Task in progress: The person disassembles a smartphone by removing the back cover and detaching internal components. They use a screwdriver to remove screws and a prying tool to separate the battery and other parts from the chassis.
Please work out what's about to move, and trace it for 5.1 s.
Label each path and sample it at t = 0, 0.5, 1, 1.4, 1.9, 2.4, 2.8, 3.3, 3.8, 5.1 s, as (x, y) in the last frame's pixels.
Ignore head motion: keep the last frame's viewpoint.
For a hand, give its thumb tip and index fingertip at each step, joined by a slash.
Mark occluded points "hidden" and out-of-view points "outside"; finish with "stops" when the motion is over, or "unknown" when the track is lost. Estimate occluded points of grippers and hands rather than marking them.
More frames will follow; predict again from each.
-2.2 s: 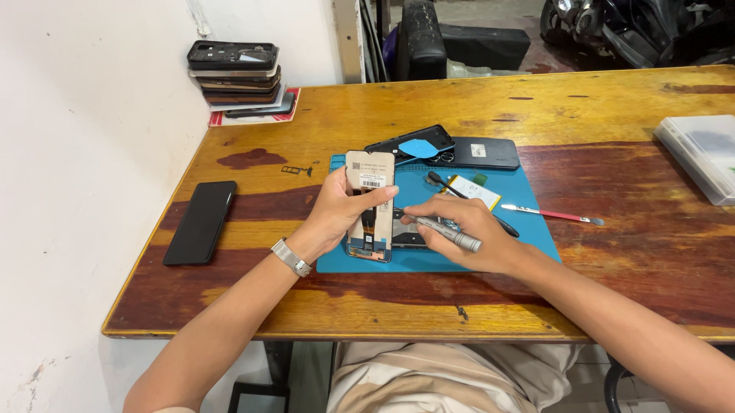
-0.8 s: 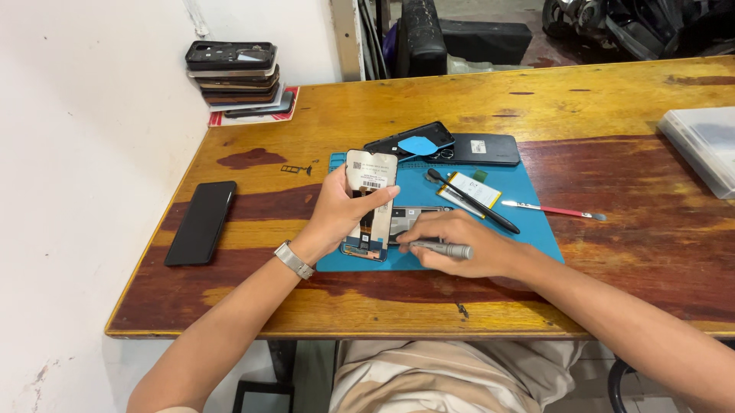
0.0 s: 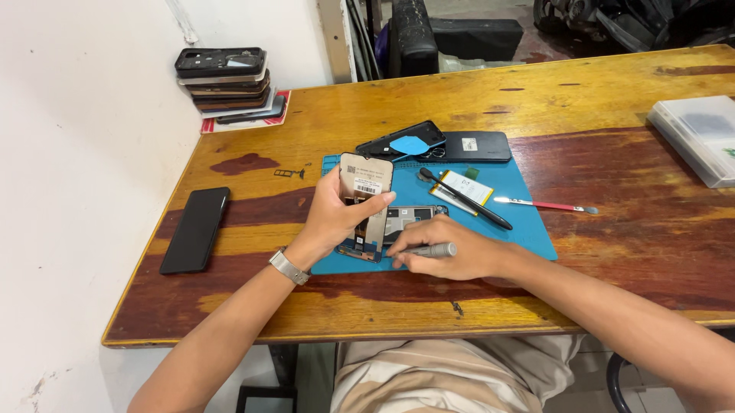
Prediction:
phone display panel with flex cable: (364, 206) (363, 207) (364, 208) (365, 209) (366, 209) (365, 216) (365, 223) (372, 222) (370, 223) (358, 223)
silver precision screwdriver: (424, 251) (424, 245) (435, 233) (447, 221) (455, 206) (454, 211) (448, 227) (445, 256) (447, 266) (454, 231)
left hand: (389, 197)/(378, 177) (387, 198)/(377, 176) (388, 197)/(378, 178) (383, 191)/(380, 175) (385, 195)/(381, 177) (386, 204)/(380, 191) (381, 211)/(376, 203) (382, 226)/(389, 217) (385, 236)/(390, 223) (386, 208)/(387, 203)
right hand: (405, 261)/(392, 259) (404, 255)/(392, 253) (412, 242)/(398, 237) (418, 224)/(403, 219) (423, 206)/(410, 196) (425, 211)/(410, 187) (424, 222)/(413, 180) (419, 244)/(406, 213) (417, 254)/(405, 225) (423, 223)/(411, 195)

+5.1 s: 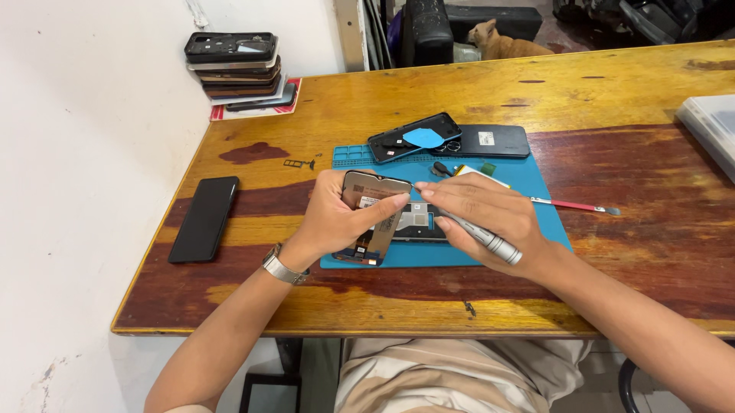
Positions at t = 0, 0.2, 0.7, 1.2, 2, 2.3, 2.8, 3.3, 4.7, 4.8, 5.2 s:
phone display panel with flex cable: (371, 218) (371, 218) (376, 226) (383, 219) (382, 208) (381, 208) (374, 207) (373, 209) (399, 203) (397, 206) (393, 222)
silver precision screwdriver: (475, 232) (472, 231) (484, 198) (530, 181) (518, 187) stops
red-handled metal pry tool: (566, 205) (566, 205) (566, 205) (566, 205) (566, 205) (567, 189) (569, 165) (491, 156) (437, 204) (440, 203) (448, 208)
left hand: (400, 204)/(400, 198) (400, 204)/(402, 200) (408, 216)/(409, 211) (407, 194)/(412, 195) (343, 147)/(402, 138) (347, 148)/(402, 139) (340, 147)/(393, 139) (331, 152)/(395, 152) (358, 169)/(379, 164) (363, 174)/(370, 165) (375, 252)/(366, 197)
right hand: (438, 220)/(427, 191) (437, 219)/(425, 192) (455, 172)/(446, 159) (551, 184)/(539, 177) (551, 210)/(540, 165) (546, 207)/(534, 163) (587, 178)/(577, 169) (485, 156)/(479, 149) (453, 177)/(445, 187) (451, 184)/(445, 190) (451, 194)/(448, 198)

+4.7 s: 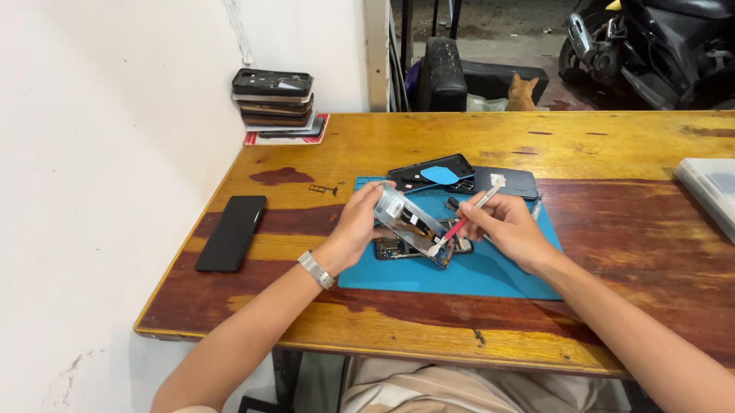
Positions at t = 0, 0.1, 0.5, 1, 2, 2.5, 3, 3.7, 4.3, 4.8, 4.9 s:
phone display panel with flex cable: (412, 226) (410, 228) (405, 244) (411, 235) (418, 228) (413, 230) stops
red-handled metal pry tool: (462, 223) (462, 222) (466, 227) (471, 228) (476, 234) (465, 240) stops
left hand: (378, 190)/(397, 188) (382, 195)/(389, 188) (386, 269)/(381, 218) (388, 262)/(361, 234) (401, 259)/(395, 222) stops
right hand: (466, 206)/(458, 215) (464, 213)/(457, 218) (463, 222)/(458, 225) (476, 229)/(463, 223) (494, 242)/(466, 236) (481, 248)/(456, 238) (478, 247)/(458, 237) (476, 245)/(454, 238) (481, 245)/(460, 237) (477, 247)/(456, 242) (475, 248)/(454, 241)

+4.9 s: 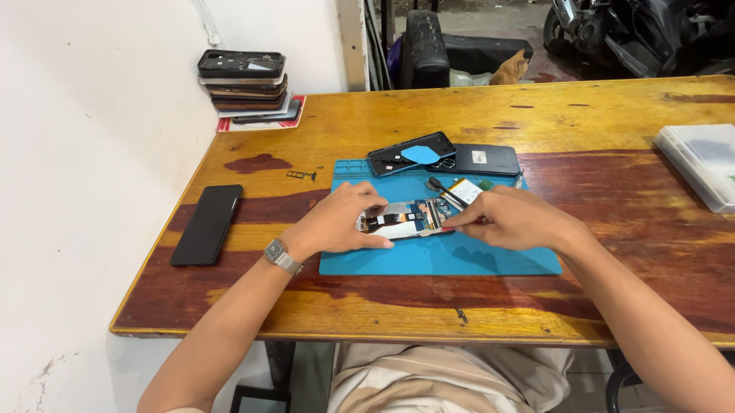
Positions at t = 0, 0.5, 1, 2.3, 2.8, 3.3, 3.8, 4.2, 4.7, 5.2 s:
phone display panel with flex cable: (401, 219) (400, 216) (394, 218) (384, 221) (377, 220) (387, 251) (396, 242) (393, 246) (393, 245) (392, 238)
red-handled metal pry tool: (450, 229) (450, 193) (450, 186) (466, 203) (459, 196) (453, 188) (463, 195) (460, 195) (463, 235) (462, 233)
open phone chassis: (442, 209) (442, 209) (442, 209) (420, 213) (412, 193) (398, 196) (391, 194) stops
left hand: (388, 250)/(385, 208) (392, 246)/(385, 196) (413, 219)/(408, 207) (399, 192)/(404, 192) (401, 203)/(371, 174) (400, 272)/(406, 222) (401, 267)/(400, 212) (398, 267)/(385, 220) (393, 275)/(399, 235) (397, 258)/(402, 227)
right hand: (464, 231)/(443, 226) (454, 199)/(453, 199) (449, 190)/(440, 187) (437, 229)/(450, 202) (411, 216)/(432, 197) (436, 186)/(443, 178) (445, 190)/(447, 188) (445, 196)/(448, 191) (450, 246)/(462, 242) (448, 247)/(475, 240)

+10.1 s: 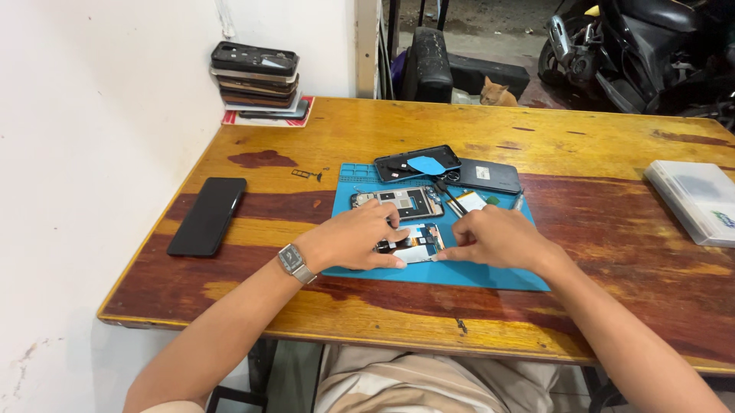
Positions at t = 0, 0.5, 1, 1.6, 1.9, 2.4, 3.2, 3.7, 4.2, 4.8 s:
red-handled metal pry tool: (457, 249) (453, 250) (458, 249) (456, 248) (458, 238) (460, 220) (450, 220) (446, 216) (438, 230) (462, 244)
left hand: (400, 268)/(403, 239) (400, 270)/(404, 237) (403, 269)/(406, 236) (401, 271)/(403, 239) (400, 270)/(403, 239) (404, 269)/(408, 238) (411, 249)/(398, 236) (408, 213)/(402, 210) (417, 238)/(407, 233) (417, 270)/(423, 258)
right hand: (442, 262)/(474, 257) (439, 262)/(474, 258) (441, 262)/(477, 256) (439, 260)/(471, 258) (429, 267)/(462, 262) (452, 209)/(450, 214) (467, 221)/(470, 221) (465, 224)/(467, 224) (434, 238)/(428, 227) (446, 255)/(467, 255)

